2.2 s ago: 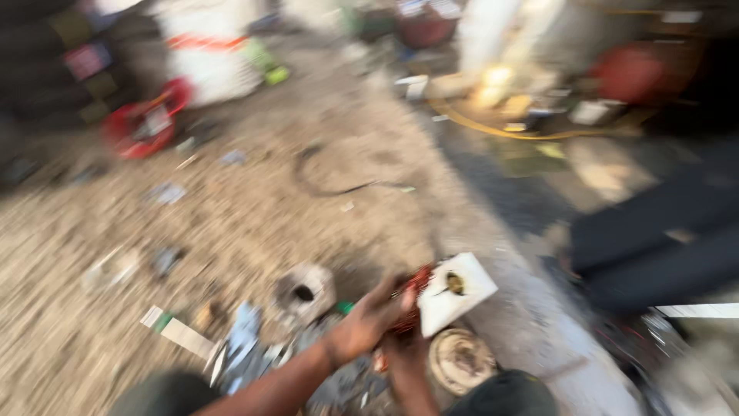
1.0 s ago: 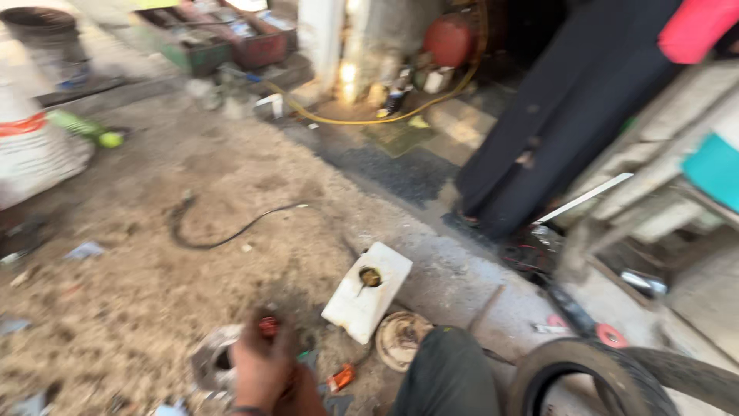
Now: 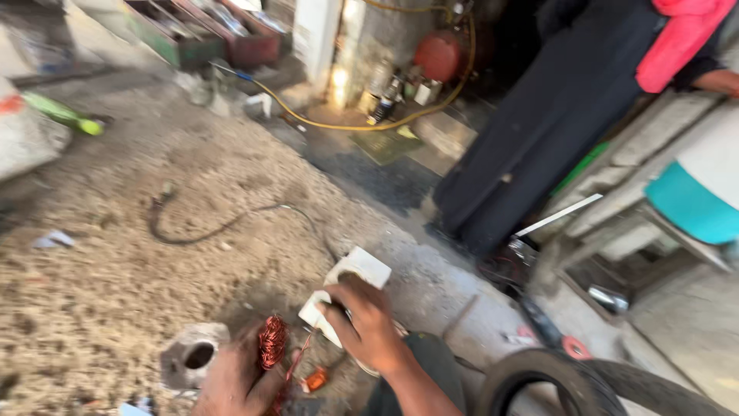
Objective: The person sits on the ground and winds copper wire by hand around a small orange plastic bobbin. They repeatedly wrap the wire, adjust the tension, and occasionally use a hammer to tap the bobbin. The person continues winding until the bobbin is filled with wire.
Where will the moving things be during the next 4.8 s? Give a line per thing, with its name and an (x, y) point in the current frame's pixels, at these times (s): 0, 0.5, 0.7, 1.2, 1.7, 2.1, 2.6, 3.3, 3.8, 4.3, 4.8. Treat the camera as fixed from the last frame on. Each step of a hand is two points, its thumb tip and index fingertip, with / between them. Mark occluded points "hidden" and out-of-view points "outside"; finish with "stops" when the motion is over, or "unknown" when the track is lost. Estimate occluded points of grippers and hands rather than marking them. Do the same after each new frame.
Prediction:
bundle of dark red copper wire: (271, 347) (170, 317) (258, 365) (254, 353) (245, 360) (309, 379) (284, 371) (278, 382) (277, 376) (275, 356) (311, 364)
left hand: (281, 357)/(274, 328) (211, 318)/(190, 312) (273, 358)/(262, 343) (260, 335)/(252, 329) (219, 330)/(226, 326) (317, 387)/(334, 350) (290, 376)/(304, 314) (286, 384)/(298, 316) (284, 379)/(291, 314) (298, 378)/(280, 337) (301, 395)/(311, 362)
right hand: (311, 318)/(313, 306) (277, 378)/(276, 365) (298, 322)/(296, 317) (296, 367)/(295, 359) (295, 338)/(263, 338) (326, 327)/(300, 327) (392, 298)/(383, 300) (443, 299)/(487, 281) (346, 347)/(383, 292) (354, 346)/(378, 312) (309, 380)/(319, 318)

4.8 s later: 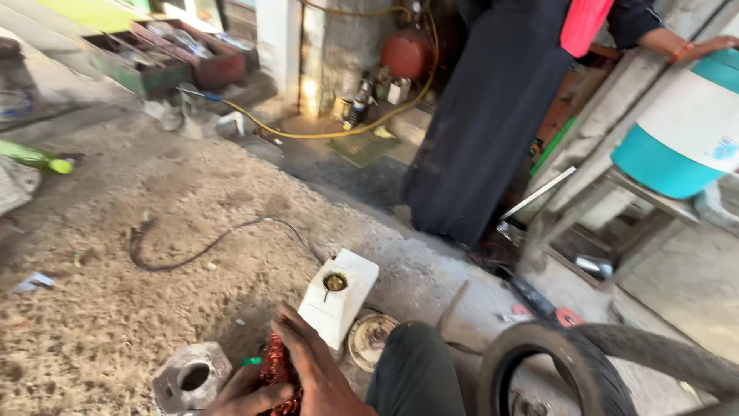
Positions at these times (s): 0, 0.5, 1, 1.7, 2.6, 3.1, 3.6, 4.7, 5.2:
bundle of dark red copper wire: (278, 372) (321, 394) (270, 358) (286, 411) outside (286, 394) (312, 368) (193, 386) (126, 399)
left hand: (273, 406)/(281, 371) (300, 401)/(311, 362) (280, 378)/(276, 338) (274, 387)/(249, 404) (230, 362)/(255, 356) (240, 362)/(265, 349) (244, 357)/(262, 342) (182, 354)/(134, 372) (156, 341)/(121, 341)
right hand: (272, 386)/(280, 325) (516, 266)/(473, 204) (285, 372)/(288, 327) (275, 401)/(283, 388) (261, 414)/(249, 403) (282, 412)/(250, 378) (292, 325)/(253, 346) (278, 331)/(282, 331) (286, 332)/(291, 332)

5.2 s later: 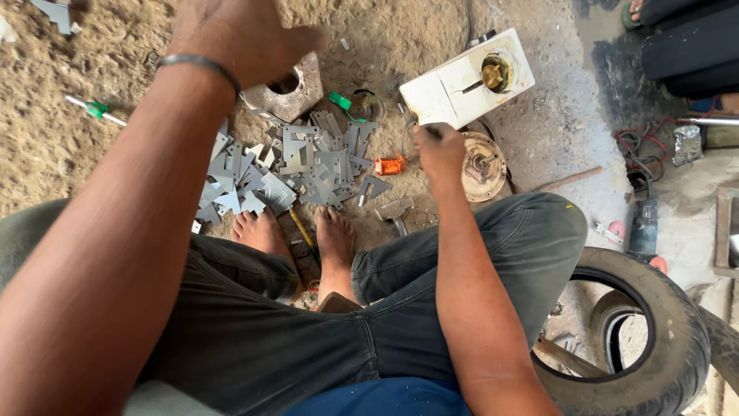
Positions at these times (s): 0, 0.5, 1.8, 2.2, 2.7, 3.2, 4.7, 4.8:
bundle of dark red copper wire: (232, 65) (159, 23) stops
small bobbin of orange copper wire: (390, 165) (393, 161) (358, 81) (310, 62) (313, 70) (320, 71) (317, 64) (318, 62)
hammer with metal handle: (400, 224) (400, 224) (400, 224) (411, 218) (387, 159) (379, 57) (389, 17) (406, 8)
right hand: (417, 129)/(419, 132) (395, 163)/(401, 150) (381, 97)/(387, 83) (405, 201)/(417, 200) (384, 167)/(396, 163) (342, 49)/(348, 55) (372, 44)/(372, 65) (376, 36)/(379, 57)

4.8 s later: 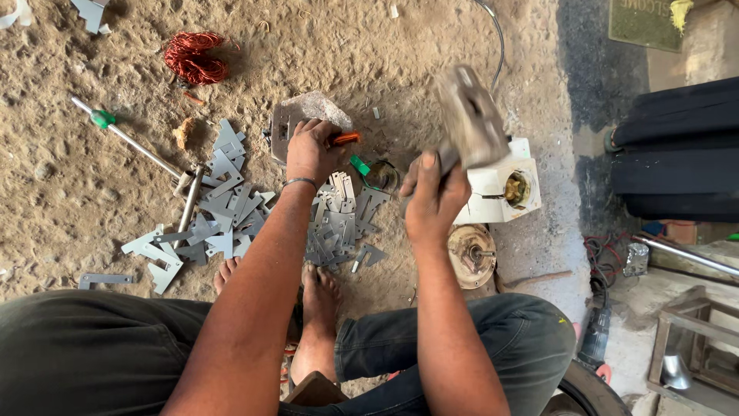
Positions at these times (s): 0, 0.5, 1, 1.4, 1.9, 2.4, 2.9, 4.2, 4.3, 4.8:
small bobbin of orange copper wire: (344, 139) (346, 145) (346, 139) (344, 143) (344, 144) (362, 138) (467, 284) (445, 300) (436, 305) (434, 296)
hammer with metal handle: (455, 144) (440, 147) (406, 169) (421, 151) (395, 174) (357, 246) stops
left hand: (342, 150)/(337, 134) (343, 156)/(338, 135) (342, 154)/(339, 132) (350, 154)/(332, 147) (346, 164)/(333, 144) (361, 160)/(363, 123) (420, 273)/(449, 248) (422, 281)/(437, 251) (414, 283)/(432, 261) (398, 248)/(402, 242)
right hand: (424, 164)/(418, 177) (421, 159)/(411, 174) (394, 172)/(384, 185) (405, 162)/(398, 174) (388, 172)/(384, 194) (386, 200)/(395, 204) (469, 299)/(478, 255) (440, 319)/(443, 290) (443, 318)/(440, 292) (422, 312)/(444, 294)

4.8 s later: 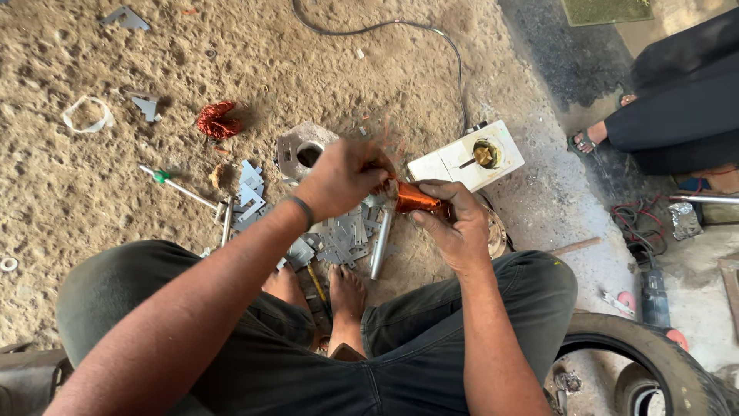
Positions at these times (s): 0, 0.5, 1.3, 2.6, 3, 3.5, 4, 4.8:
small bobbin of orange copper wire: (416, 199) (448, 178) (421, 178) (405, 195) (383, 210) (390, 214) (388, 219) (388, 247)
left hand: (380, 173)/(384, 170) (380, 174)/(384, 173) (409, 186)/(402, 169) (394, 206)/(397, 180) (387, 208)/(392, 193) (391, 205)/(395, 205) (391, 212)/(401, 196) (361, 177)/(346, 187)
right hand: (411, 213)/(423, 195) (448, 193)/(460, 176) (442, 189)/(440, 184) (419, 211)/(421, 208) (405, 221)/(402, 220) (404, 217)/(410, 227) (399, 219)/(403, 228) (374, 253)/(373, 217)

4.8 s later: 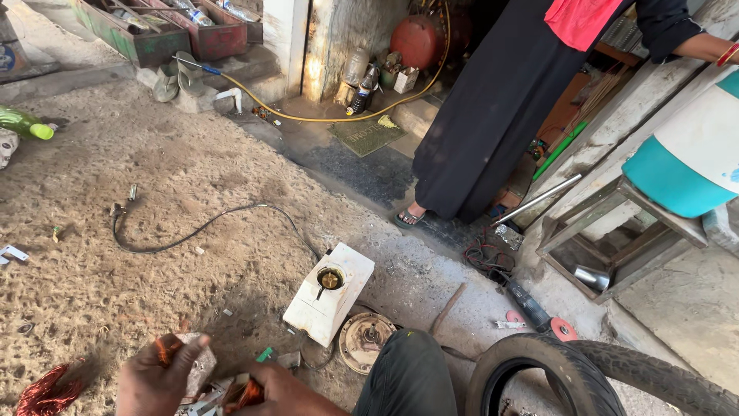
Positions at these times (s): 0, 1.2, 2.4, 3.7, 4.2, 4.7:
small bobbin of orange copper wire: (248, 394) (260, 387) hidden (232, 358) (231, 345) (243, 346)
left hand: (200, 345)/(194, 363) (226, 369)/(213, 377) (198, 364)/(207, 336) (232, 357)/(236, 332) (226, 341)/(224, 329) (249, 359)/(234, 332)
right hand: (230, 412)/(223, 375) (251, 369)/(253, 367) outside/(208, 388) (265, 333)/(272, 324) (264, 346)/(260, 337) (266, 346)/(269, 343)

